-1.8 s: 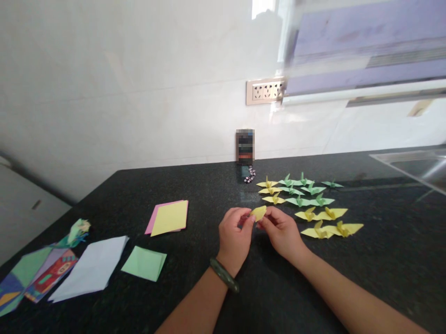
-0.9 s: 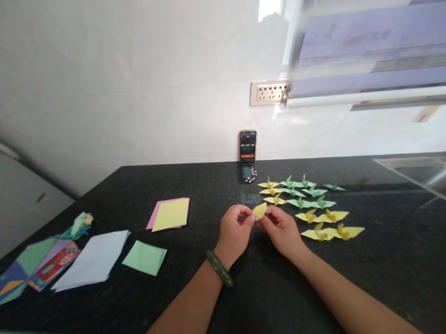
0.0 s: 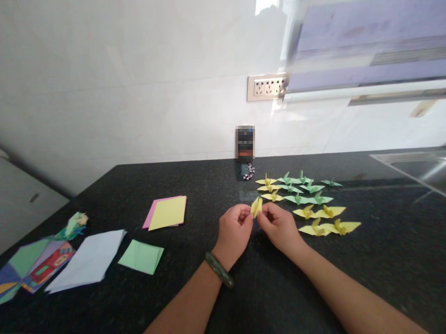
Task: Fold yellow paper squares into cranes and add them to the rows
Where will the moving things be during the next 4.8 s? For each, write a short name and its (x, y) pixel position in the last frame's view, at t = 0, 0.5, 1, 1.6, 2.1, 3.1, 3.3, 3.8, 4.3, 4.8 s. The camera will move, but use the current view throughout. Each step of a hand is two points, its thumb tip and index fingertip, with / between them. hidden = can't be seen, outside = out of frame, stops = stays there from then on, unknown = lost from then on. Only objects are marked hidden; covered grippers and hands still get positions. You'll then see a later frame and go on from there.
right hand: (259, 214)/(263, 222) (258, 215)/(263, 221) (258, 212)/(255, 219) (260, 213)/(257, 216) (257, 211)/(256, 204) (253, 215)/(257, 224) (251, 219)/(257, 226) (255, 212)/(258, 223) (257, 209)/(261, 211) (258, 212)/(260, 214)

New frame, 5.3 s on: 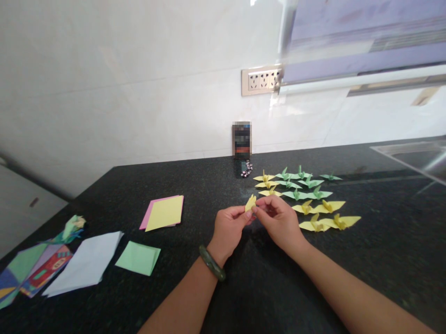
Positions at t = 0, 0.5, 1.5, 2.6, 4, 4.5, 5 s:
left hand: (256, 212)/(257, 209) (256, 212)/(258, 209) (246, 206)/(252, 212) (249, 208)/(257, 207) (250, 208)/(256, 210) (249, 208)/(252, 211) (248, 210)/(247, 201)
right hand: (254, 208)/(256, 208) (253, 209)/(256, 211) (257, 216)/(248, 216) (250, 214)/(254, 215) (252, 209)/(256, 213) (251, 212)/(255, 217) (254, 208)/(262, 217)

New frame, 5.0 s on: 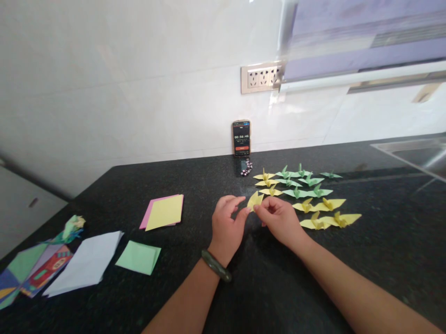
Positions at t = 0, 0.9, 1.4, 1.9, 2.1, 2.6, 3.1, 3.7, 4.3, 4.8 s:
left hand: (248, 209)/(247, 200) (253, 211)/(256, 206) (251, 209)/(253, 209) (254, 211)/(254, 211) (254, 208)/(254, 212) (246, 206)/(249, 210) (245, 204)/(250, 210) (250, 206)/(254, 208) (250, 209)/(253, 214) (252, 207)/(253, 209)
right hand: (254, 206)/(262, 215) (253, 207)/(254, 203) (257, 208)/(256, 212) (258, 211)/(250, 212) (256, 215)/(245, 215) (255, 216)/(244, 214) (257, 215)/(246, 215) (252, 207)/(254, 210) (254, 209)/(260, 219) (253, 208)/(256, 211)

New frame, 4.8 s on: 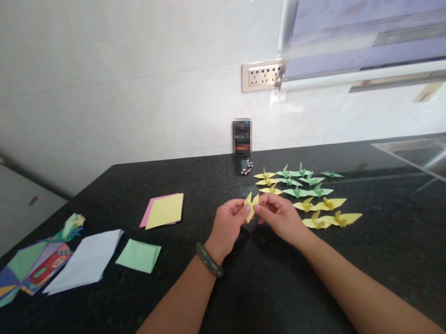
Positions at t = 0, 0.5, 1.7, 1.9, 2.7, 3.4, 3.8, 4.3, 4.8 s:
yellow paper crane: (251, 206) (249, 213) (249, 212) (248, 213) (247, 216) (247, 215) (245, 215) (244, 212) (243, 208)
left hand: (253, 206)/(254, 208) (252, 204)/(254, 214) (253, 207)/(252, 219) (253, 207)/(254, 217) (253, 208)/(254, 217) (252, 207)/(254, 215) (253, 205)/(254, 213) (251, 206)/(252, 214) (253, 207)/(252, 219)

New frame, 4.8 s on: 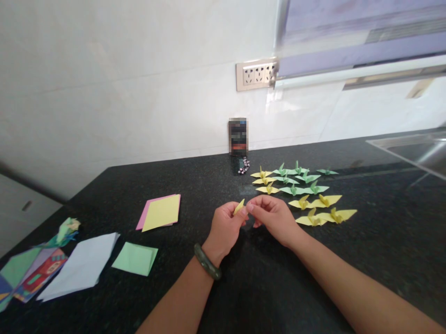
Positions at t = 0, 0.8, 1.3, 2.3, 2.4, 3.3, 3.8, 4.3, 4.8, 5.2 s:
yellow paper crane: (240, 208) (247, 210) (246, 212) (246, 215) (246, 215) (242, 211) (242, 210) (241, 207) (239, 203) (248, 203)
left hand: (250, 206)/(248, 218) (251, 207)/(252, 214) (249, 206)/(251, 213) (253, 212)/(253, 218) (253, 211)/(253, 216) (251, 208)/(250, 214) (250, 208)/(249, 213) (249, 206)/(248, 214) (243, 201)/(246, 210) (247, 202)/(243, 201)
right hand: (248, 205)/(248, 210) (259, 190)/(256, 202) (251, 207)/(249, 210) (256, 213)/(255, 216) (256, 211)/(255, 216) (255, 214)/(249, 215) (255, 216)/(250, 220) (254, 216)/(254, 221) (254, 209)/(254, 214) (256, 201)/(259, 211)

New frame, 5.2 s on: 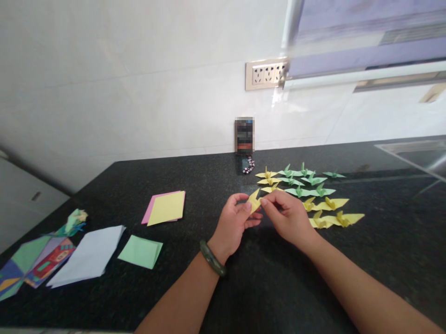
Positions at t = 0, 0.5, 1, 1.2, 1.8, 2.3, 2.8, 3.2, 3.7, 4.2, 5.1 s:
yellow paper crane: (254, 202) (251, 203) (251, 208) (252, 209) (255, 207) (253, 205) (254, 206) (255, 206) (261, 208) (258, 209) (256, 207)
left hand: (253, 201)/(248, 200) (251, 202)/(249, 212) (252, 209)/(250, 216) (252, 205)/(248, 217) (250, 201)/(256, 217) (242, 204)/(251, 218) (241, 203)/(249, 221) (240, 203)/(248, 219) (253, 209)/(254, 219) (253, 210)/(257, 223) (247, 205)/(254, 222)
right hand: (263, 201)/(265, 210) (262, 194)/(261, 205) (255, 207)/(262, 219) (253, 210)/(265, 217) (259, 206)/(261, 214) (264, 206)/(265, 217) (263, 205)/(270, 220) (266, 203)/(268, 216) (264, 201)/(268, 217) (262, 205)/(266, 214) (262, 202)/(270, 217)

